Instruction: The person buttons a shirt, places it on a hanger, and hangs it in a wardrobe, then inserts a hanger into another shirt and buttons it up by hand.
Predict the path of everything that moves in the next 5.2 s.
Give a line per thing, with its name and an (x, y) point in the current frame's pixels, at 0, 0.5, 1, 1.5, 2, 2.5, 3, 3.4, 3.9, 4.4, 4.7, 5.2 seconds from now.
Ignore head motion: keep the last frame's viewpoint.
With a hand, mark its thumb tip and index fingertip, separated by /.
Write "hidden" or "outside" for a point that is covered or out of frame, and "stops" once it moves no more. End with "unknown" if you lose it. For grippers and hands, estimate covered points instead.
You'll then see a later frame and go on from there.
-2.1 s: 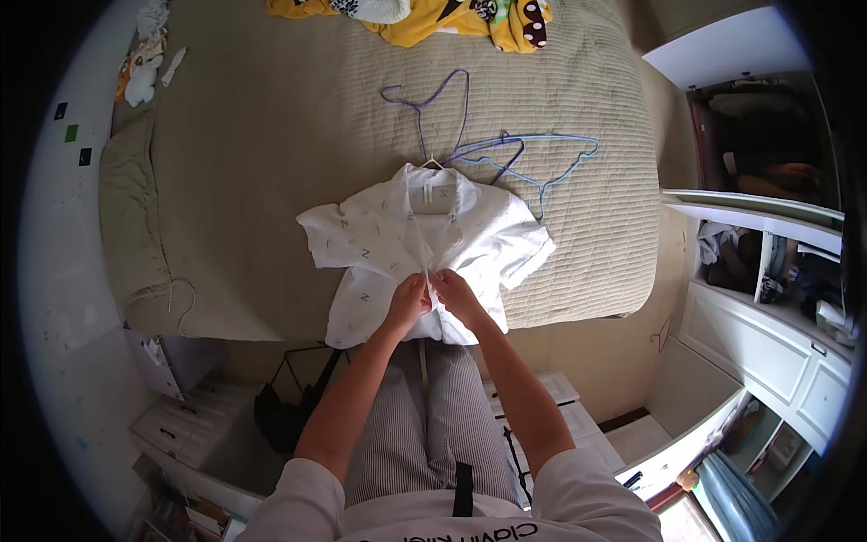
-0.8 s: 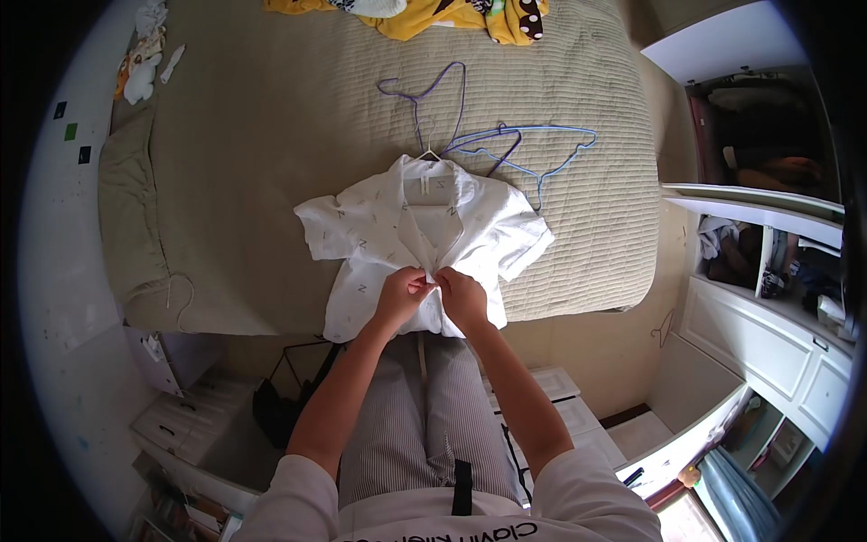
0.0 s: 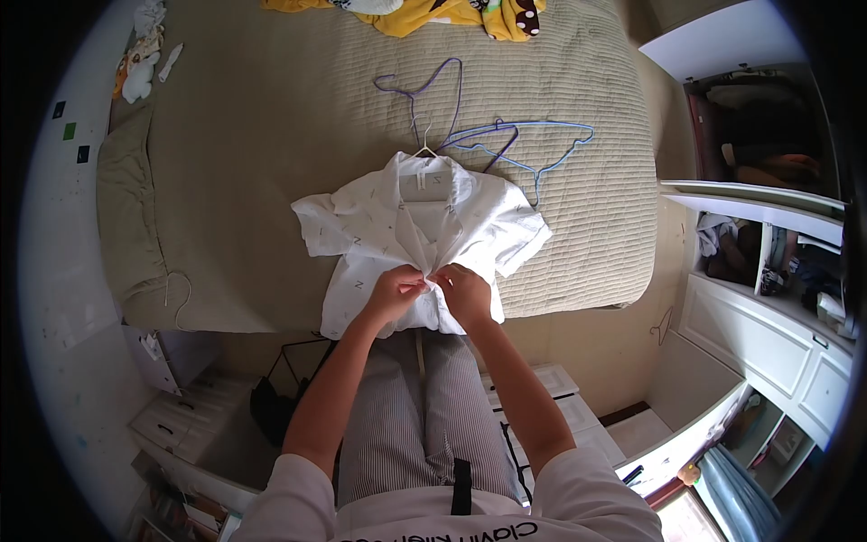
left hand: (424, 286)/(425, 282) (421, 284)/(425, 276) (428, 278)/(425, 265) (422, 271)/(417, 258) (416, 260)/(413, 254) (408, 280)/(401, 266) (427, 281)/(418, 275) (415, 284)/(408, 281) (410, 289)/(416, 299) (403, 287)/(405, 296) (408, 287)/(410, 296) (411, 299)/(413, 288)
right hand: (440, 277)/(439, 276) (438, 277)/(435, 274) (429, 270)/(438, 275) (436, 266)/(434, 270) (426, 294)/(439, 290) (433, 288)/(438, 296) (435, 299)/(440, 311) (440, 302)/(448, 309) (427, 298)/(421, 307) (423, 301)/(424, 305) (423, 304)/(422, 306) (428, 300)/(430, 306)

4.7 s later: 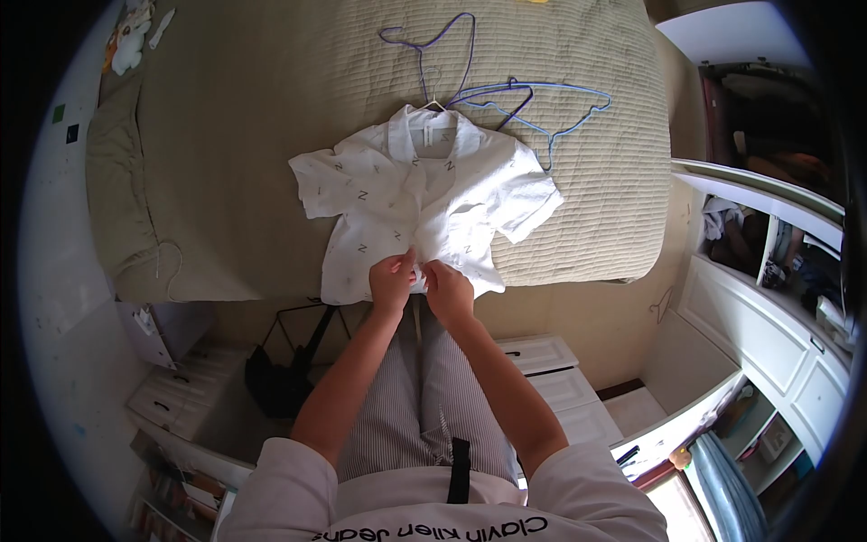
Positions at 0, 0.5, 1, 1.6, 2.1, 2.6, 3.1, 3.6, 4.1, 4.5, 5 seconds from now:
left hand: (413, 250)/(414, 260) (416, 264)/(418, 251) (418, 279)/(422, 253) (425, 268)/(416, 253) (421, 265)/(417, 269) (421, 271)/(418, 275) (421, 258)/(426, 276) (415, 249)/(410, 239) (421, 258)/(406, 248) (417, 249)/(408, 239) (407, 269)/(408, 268)
right hand: (429, 269)/(427, 271) (434, 264)/(436, 271) (429, 261)/(434, 272) (434, 262)/(436, 272) (429, 262)/(431, 271) (434, 263)/(432, 275) (435, 255)/(439, 269) (432, 283)/(442, 262) (447, 249)/(448, 243) (425, 252)/(439, 249) (426, 261)/(430, 263)

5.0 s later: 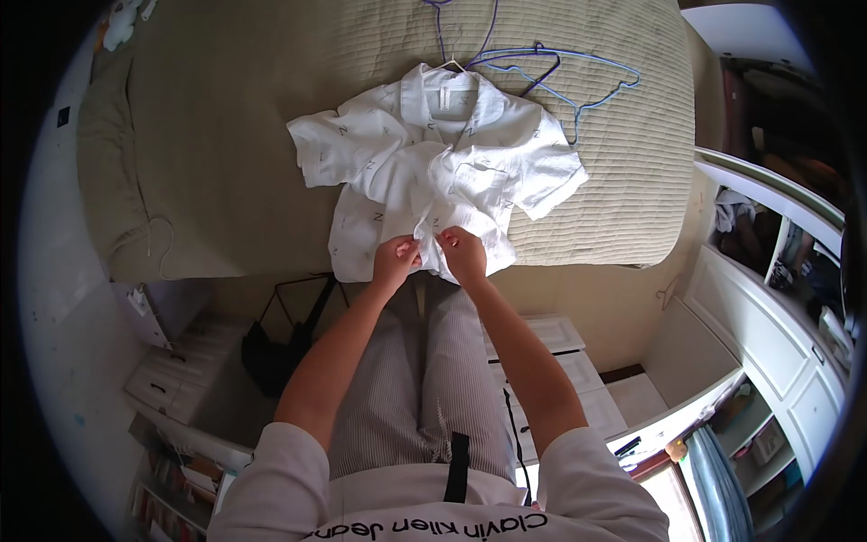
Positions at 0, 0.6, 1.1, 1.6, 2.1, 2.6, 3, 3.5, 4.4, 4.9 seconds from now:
left hand: (417, 244)/(418, 242) (423, 256)/(426, 254) (421, 260)/(429, 255) (424, 265)/(423, 259) (428, 264)/(427, 260) (423, 250)/(426, 256) (406, 229)/(407, 223) (404, 241)/(399, 223) (417, 246)/(410, 235) (423, 242)/(409, 238)
right hand: (439, 235)/(443, 238) (431, 251)/(432, 248) (434, 249)/(436, 248) (438, 260)/(435, 257) (433, 257)/(435, 264) (437, 243)/(438, 253) (422, 261)/(424, 257) (438, 254)/(443, 240) (433, 255)/(439, 263) (432, 255)/(439, 263)

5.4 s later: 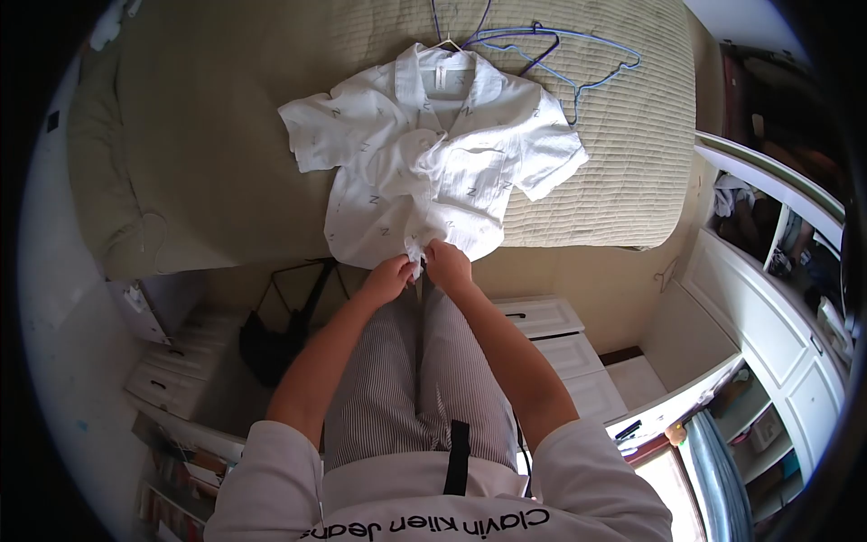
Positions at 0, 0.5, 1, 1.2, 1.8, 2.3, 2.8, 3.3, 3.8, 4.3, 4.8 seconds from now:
left hand: (414, 264)/(413, 270) (427, 265)/(428, 276) (426, 266)/(425, 275) (427, 269)/(426, 276) (429, 268)/(429, 275) (420, 279)/(421, 272) (420, 285)/(421, 270) (428, 253)/(426, 261) (426, 247)/(427, 262) (413, 250)/(419, 262) (421, 247)/(429, 256)

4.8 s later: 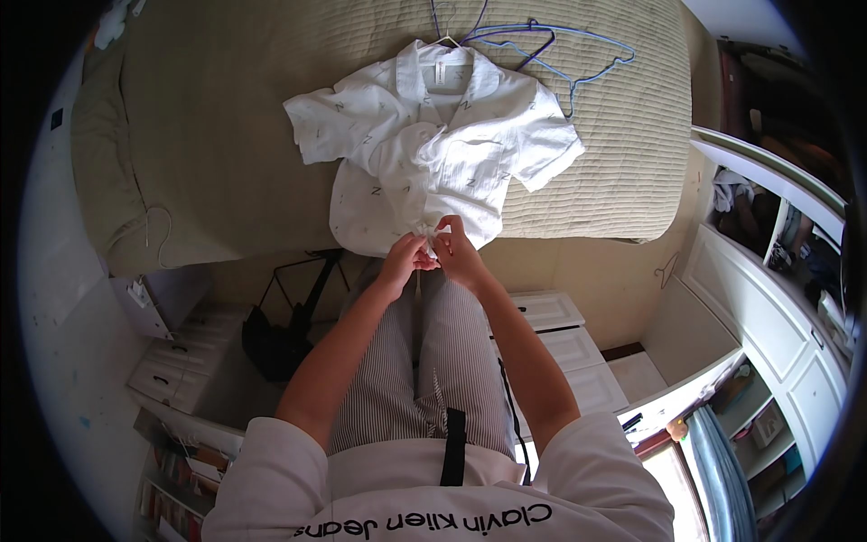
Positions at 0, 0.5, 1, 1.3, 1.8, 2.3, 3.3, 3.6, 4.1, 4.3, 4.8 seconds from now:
left hand: (422, 235)/(429, 244) (411, 240)/(418, 246) (424, 239)/(427, 237) (416, 240)/(408, 223) (413, 233)/(413, 223) (422, 249)/(419, 232) (425, 249)/(415, 235) (423, 246)/(405, 240) (424, 254)/(403, 249) (422, 254)/(404, 247) (420, 248)/(421, 253)
right hand: (435, 241)/(440, 229) (434, 240)/(439, 232) (438, 242)/(442, 235) (434, 244)/(438, 239) (432, 241)/(436, 235) (438, 243)/(441, 240) (435, 244)/(438, 245) (437, 238)/(434, 252) stops

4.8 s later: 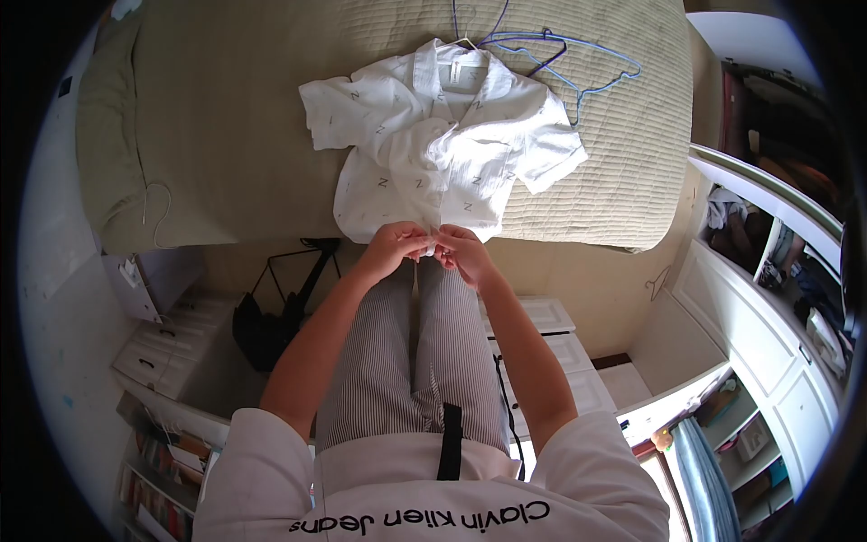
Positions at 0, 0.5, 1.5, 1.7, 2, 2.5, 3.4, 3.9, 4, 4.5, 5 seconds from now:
white short-sleeved shirt: (438, 142) (439, 144) (454, 125) (453, 122) (457, 134) (469, 144) hidden hidden hidden hidden hidden
silver metal hanger: (465, 42) (465, 42) (465, 42) (465, 42) (459, 59) (436, 51) hidden hidden hidden hidden hidden
left hand: (426, 238)/(427, 244) (405, 162)/(408, 162) (416, 95)/(419, 76) (426, 85)/(427, 49) (424, 89)/(412, 86) (393, 118)/(398, 102) unknown
right hand: (435, 229)/(436, 245) (423, 230)/(443, 191) (482, 100)/(487, 81) (477, 73)/(484, 46) (477, 76)/(473, 57) (554, 122)/(575, 107) unknown

